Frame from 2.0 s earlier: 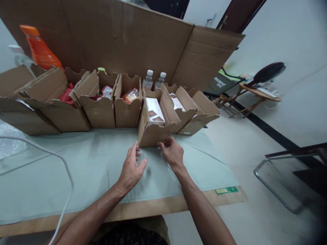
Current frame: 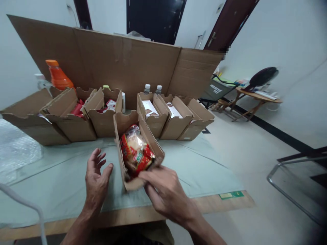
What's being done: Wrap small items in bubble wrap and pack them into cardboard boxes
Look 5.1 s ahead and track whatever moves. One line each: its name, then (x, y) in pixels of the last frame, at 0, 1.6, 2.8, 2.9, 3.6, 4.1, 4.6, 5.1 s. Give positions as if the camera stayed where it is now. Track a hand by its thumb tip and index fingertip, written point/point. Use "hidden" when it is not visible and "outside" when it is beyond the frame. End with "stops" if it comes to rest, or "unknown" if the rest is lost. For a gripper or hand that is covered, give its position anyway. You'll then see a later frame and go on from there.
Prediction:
cardboard box with rice cracker packet: (137, 150) (127, 150) (143, 135) stops
bubble wrap sheet: hidden hidden outside outside outside (116, 203) (130, 185) (129, 179)
left hand: (111, 160)/(99, 148) (107, 170)/(99, 161) (76, 172)/(79, 164) (40, 165)/(41, 158) outside (102, 204)/(109, 187) (106, 185)/(97, 171) (114, 188)/(118, 181)
right hand: (149, 180)/(138, 180) (151, 119)/(148, 110) (158, 167)/(158, 159) (158, 168)/(157, 163) (161, 164)/(160, 162) (131, 207)/(129, 199) (156, 179)/(156, 163) (130, 192)/(128, 182)

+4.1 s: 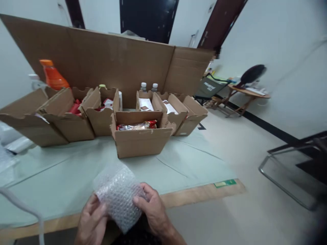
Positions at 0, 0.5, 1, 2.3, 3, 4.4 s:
bubble wrap sheet: (119, 195) (130, 179) (129, 174) (105, 185) (105, 173) (106, 176)
left hand: (105, 197)/(110, 182) (107, 181)/(97, 168) (115, 183)/(118, 176) (102, 216)/(107, 193) (100, 189)/(100, 177) (95, 200)/(94, 193)
right hand: (132, 197)/(130, 192) (155, 172)/(154, 157) (130, 186)/(128, 176) (121, 192)/(117, 190) (120, 191)/(110, 189) (114, 179)/(109, 175)

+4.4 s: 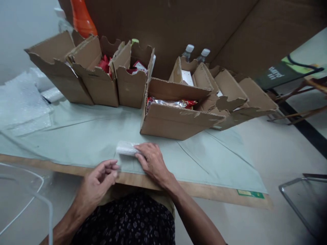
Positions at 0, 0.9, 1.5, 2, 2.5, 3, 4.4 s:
cardboard box with rice cracker packet: (177, 111) (177, 111) (181, 113) (181, 110) (140, 129) (175, 130) (163, 103)
bubble wrap sheet: (129, 149) (228, 111) (195, 123) (200, 117) (168, 149) hidden hidden
left hand: (117, 167)/(116, 160) (162, 124)/(165, 100) (156, 128)/(165, 124) (155, 126)/(141, 99) (121, 139)/(111, 125) (148, 127)/(141, 108) (147, 129)/(142, 120)
right hand: (135, 154)/(131, 148) (248, 120)/(245, 112) (198, 116)/(195, 121) (234, 129)/(232, 123) (169, 169)/(178, 144) (186, 179)/(194, 163) (169, 133)/(169, 136)

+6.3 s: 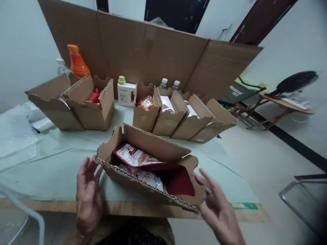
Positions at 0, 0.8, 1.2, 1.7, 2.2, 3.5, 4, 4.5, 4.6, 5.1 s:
cardboard box with dark red and white pouches: (150, 170) (159, 126) (159, 126) (159, 126) (159, 126) (159, 126) (157, 135) (158, 129) stops
bubble wrap sheet: hidden (10, 141) (10, 141) (10, 141) (5, 143) (152, 172) (158, 167) (158, 167) (158, 167) (151, 173)
left hand: (93, 175)/(89, 159) (115, 170)/(118, 161) (100, 177)/(105, 165) (94, 177)/(98, 163) (94, 176)/(98, 163) (127, 173)/(128, 168) (135, 156)/(131, 141) (125, 158)/(119, 142) (121, 168)/(120, 156) (124, 184)/(131, 174)
right hand: (191, 195)/(197, 168) (168, 166)/(170, 160) (81, 156)/(72, 158) (38, 135)/(39, 139) (24, 149)/(18, 150) (169, 172)/(165, 172) (172, 155)/(172, 153) (181, 161)/(179, 154) (181, 170)/(178, 162) (177, 183)/(172, 178)

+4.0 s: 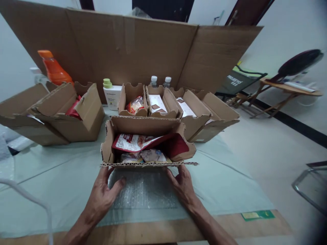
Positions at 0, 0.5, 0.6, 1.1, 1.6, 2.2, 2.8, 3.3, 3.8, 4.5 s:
cardboard box with dark red and white pouches: (146, 144) (146, 136) stops
bubble wrap sheet: (143, 192) (143, 192) (143, 192) (135, 198) (125, 204) (129, 209) (80, 227) (58, 223) (61, 221) (68, 221)
left hand: (122, 171)/(117, 153) (112, 173)/(106, 155) (107, 186)/(107, 171) (113, 205)/(121, 191) (120, 199)/(128, 189) (105, 198)/(105, 200) (86, 213)/(93, 190) (81, 211)/(81, 191) (81, 234)/(85, 218) (87, 208)/(91, 195)
right hand: (166, 164)/(167, 161) (178, 171)/(175, 161) (178, 181)/(174, 171) (174, 197)/(168, 191) (130, 199)/(122, 185) (162, 186)/(161, 186) (120, 224)/(114, 220) (120, 215)/(114, 201) (107, 212)/(100, 210) (108, 208)/(102, 200)

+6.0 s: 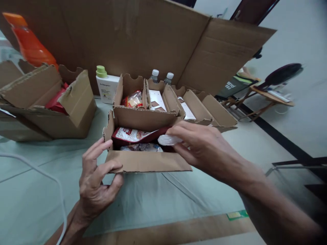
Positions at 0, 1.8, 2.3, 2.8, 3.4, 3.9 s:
cardboard box with dark red and white pouches: (146, 142) (134, 174) (105, 157) (109, 145) (96, 114) (99, 104)
bubble wrap sheet: (170, 140) (135, 201) (96, 175) (95, 158) (87, 112) (93, 98)
left hand: (117, 167)/(120, 166) (89, 191)/(88, 164) unknown
right hand: (177, 138)/(169, 140) (147, 212)/(151, 192) (126, 191)/(131, 165) (123, 177)/(127, 170) (115, 153)/(113, 145) (116, 157)/(112, 146)

